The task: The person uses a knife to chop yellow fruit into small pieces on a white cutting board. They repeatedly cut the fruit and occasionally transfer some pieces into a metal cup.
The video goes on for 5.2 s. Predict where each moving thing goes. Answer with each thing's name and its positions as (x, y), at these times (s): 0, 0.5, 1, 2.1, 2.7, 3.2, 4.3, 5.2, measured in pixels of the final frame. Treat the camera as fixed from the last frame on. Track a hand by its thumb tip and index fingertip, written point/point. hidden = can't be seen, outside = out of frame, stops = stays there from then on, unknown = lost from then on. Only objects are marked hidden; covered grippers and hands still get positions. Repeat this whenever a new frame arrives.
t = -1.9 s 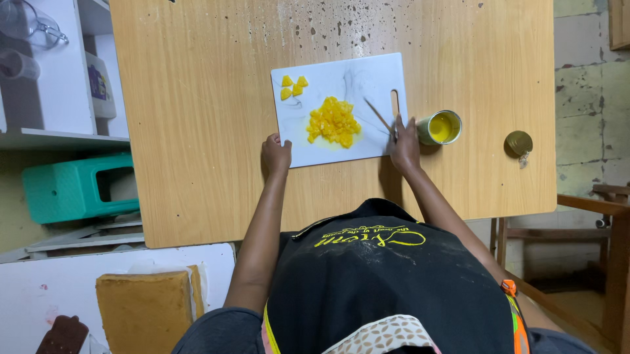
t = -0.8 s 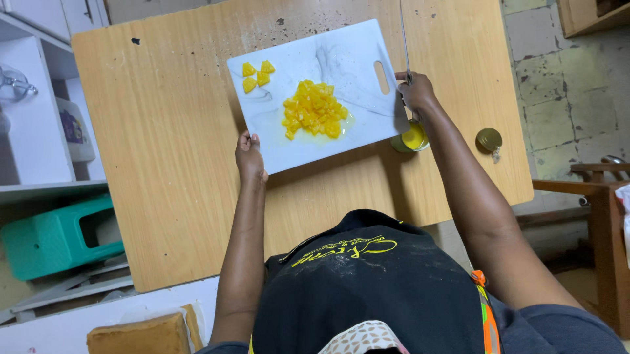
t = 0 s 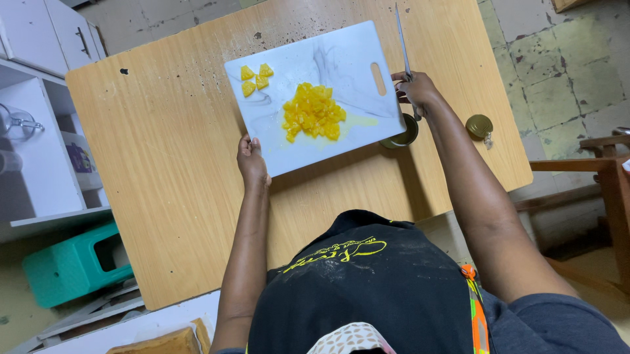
white cutting board: (315, 99) (314, 98) (312, 94) (310, 92) (310, 92) (311, 93) (312, 109) (286, 144)
kitchen knife: (407, 63) (407, 63) (407, 59) (407, 56) (407, 57) (407, 58) (397, 67) (344, 116)
pile of chopped yellow fruit: (313, 112) (314, 110) (312, 107) (313, 105) (314, 105) (315, 106) (308, 121) (279, 159)
left hand: (254, 139)/(254, 132) (253, 137)/(254, 130) (250, 135)/(251, 128) (248, 134)/(248, 127) (249, 135)/(249, 127) (250, 135)/(250, 127) (245, 151)/(246, 144) (232, 185)/(229, 180)
right hand: (397, 85)/(391, 79) (398, 86)/(390, 78) (397, 84)/(391, 75) (398, 82)/(389, 73) (398, 83)/(389, 73) (399, 84)/(389, 74) (390, 95)/(382, 85) (343, 133)/(343, 129)

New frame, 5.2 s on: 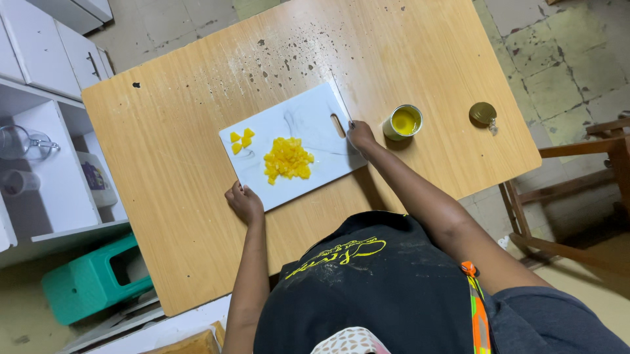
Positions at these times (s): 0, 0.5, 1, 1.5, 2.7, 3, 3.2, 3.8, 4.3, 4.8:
kitchen knife: (348, 115) (411, 152) (465, 163) (451, 152) (382, 161) (295, 196) (282, 192) (261, 182) (288, 199) (262, 205)
yellow pineapple ring: hidden hidden hidden hidden (334, 151) (248, 172) (239, 171) (257, 180) (264, 178) (256, 183)
left hand: (243, 188)/(240, 183) (378, 147)/(373, 125) (408, 145)/(409, 117) (403, 135)/(405, 128) (336, 158)/(333, 152) (251, 177)/(247, 172) (241, 180)/(238, 174) (268, 194)/(266, 184) (266, 192)/(267, 183) (251, 199)/(251, 186)
right hand: (348, 131)/(348, 128) (397, 161)/(389, 153) (449, 165)/(442, 159) (436, 158)/(428, 153) (385, 180)/(379, 174) (302, 208)/(311, 199) (307, 201)/(282, 190) (288, 192)/(262, 180) (326, 213)/(294, 199) (287, 210)/(268, 202)

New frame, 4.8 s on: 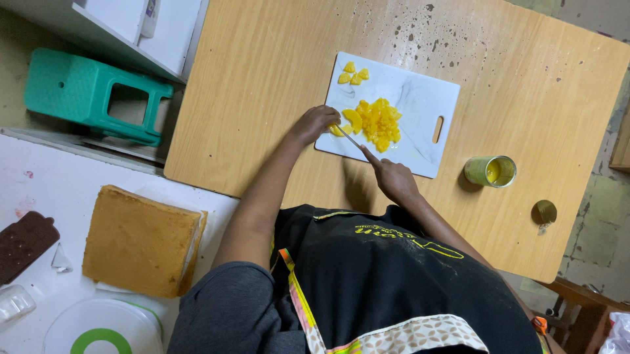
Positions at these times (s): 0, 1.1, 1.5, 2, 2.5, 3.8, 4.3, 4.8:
kitchen knife: (357, 146) (345, 136) (351, 136) (360, 139) (380, 143) (369, 145) (366, 142) (365, 147)
yellow pineapple ring: (345, 123) (347, 123) (351, 122) (353, 123) (353, 121) (357, 129) stops
left hand: (329, 132)/(339, 122) (334, 133)/(334, 121) (345, 142)/(351, 124) (345, 140)/(351, 130) (344, 139)/(354, 130) (356, 136)/(355, 127) (356, 136)/(355, 127) (350, 136)/(352, 129)
right hand: (378, 166)/(363, 147) (366, 155)/(353, 138) (373, 150)/(357, 136) (387, 152)/(367, 140) (417, 154)/(391, 147) (385, 170)/(374, 143) (377, 167)/(369, 142) (378, 171)/(367, 145)

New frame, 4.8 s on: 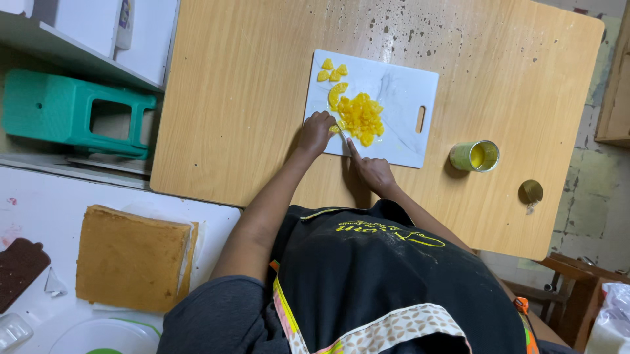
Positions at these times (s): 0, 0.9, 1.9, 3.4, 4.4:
yellow pineapple ring: (335, 129) (331, 128) (325, 130) (331, 128) (339, 87)
left hand: (332, 134)/(334, 126) (327, 133)/(328, 127) (322, 136)/(323, 129) (329, 133)/(329, 125) (333, 95)/(329, 93)

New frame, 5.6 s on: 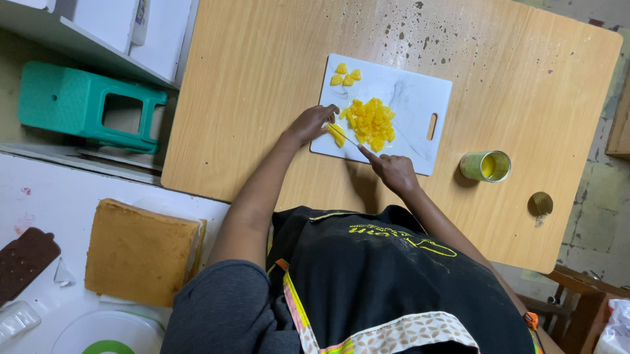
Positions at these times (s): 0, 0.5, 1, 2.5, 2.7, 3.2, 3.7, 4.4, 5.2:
kitchen knife: (354, 144) (347, 142) (348, 153) (352, 152) (353, 148) (353, 155) (348, 160) stops
left hand: (325, 132)/(337, 115) (336, 140)/(343, 136) (334, 148)/(341, 141) (341, 139)/(339, 130) (341, 139)/(339, 129) (342, 139)/(341, 131) (339, 143)/(336, 134) (336, 144)/(336, 134) (333, 143)/(331, 139)
right hand: (375, 162)/(360, 145) (361, 161)/(349, 143) (360, 175)/(353, 156) (366, 179)/(356, 157) (368, 173)/(358, 151) (364, 179)/(356, 156) (364, 180)/(353, 158) stops

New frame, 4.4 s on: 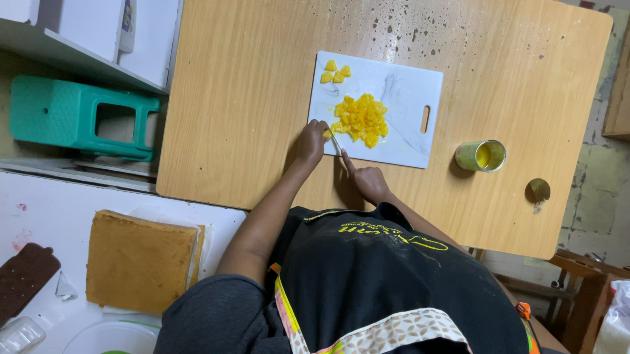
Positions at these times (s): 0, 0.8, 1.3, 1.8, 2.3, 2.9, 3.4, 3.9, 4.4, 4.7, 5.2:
kitchen knife: (340, 153) (339, 154) (337, 151) (376, 132) (369, 149) (401, 131) (416, 144) (520, 183) (518, 178) (522, 171) (520, 177)
pile of chopped yellow fruit: (362, 119) (362, 119) (362, 119) (368, 117) (370, 115) (379, 110) (379, 105) (388, 109) stops
left hand: (328, 139)/(328, 130) (325, 139)/(324, 135) (325, 137)/(323, 134) (357, 113)/(361, 99) (343, 108)/(352, 92) (343, 113)/(349, 99) (392, 129)/(401, 124) (473, 171)/(488, 156) (473, 158)/(469, 158) (471, 156)/(466, 158) (469, 167)/(484, 155)
right hand: (357, 175)/(345, 152) (358, 176)/(344, 152) (358, 174)/(343, 151) (382, 163)/(377, 135) (387, 173)/(375, 151) (410, 156)/(405, 137) (427, 165)/(421, 148) (510, 202)/(524, 186) (512, 202)/(522, 186) (517, 195)/(526, 179) (514, 197)/(525, 181)

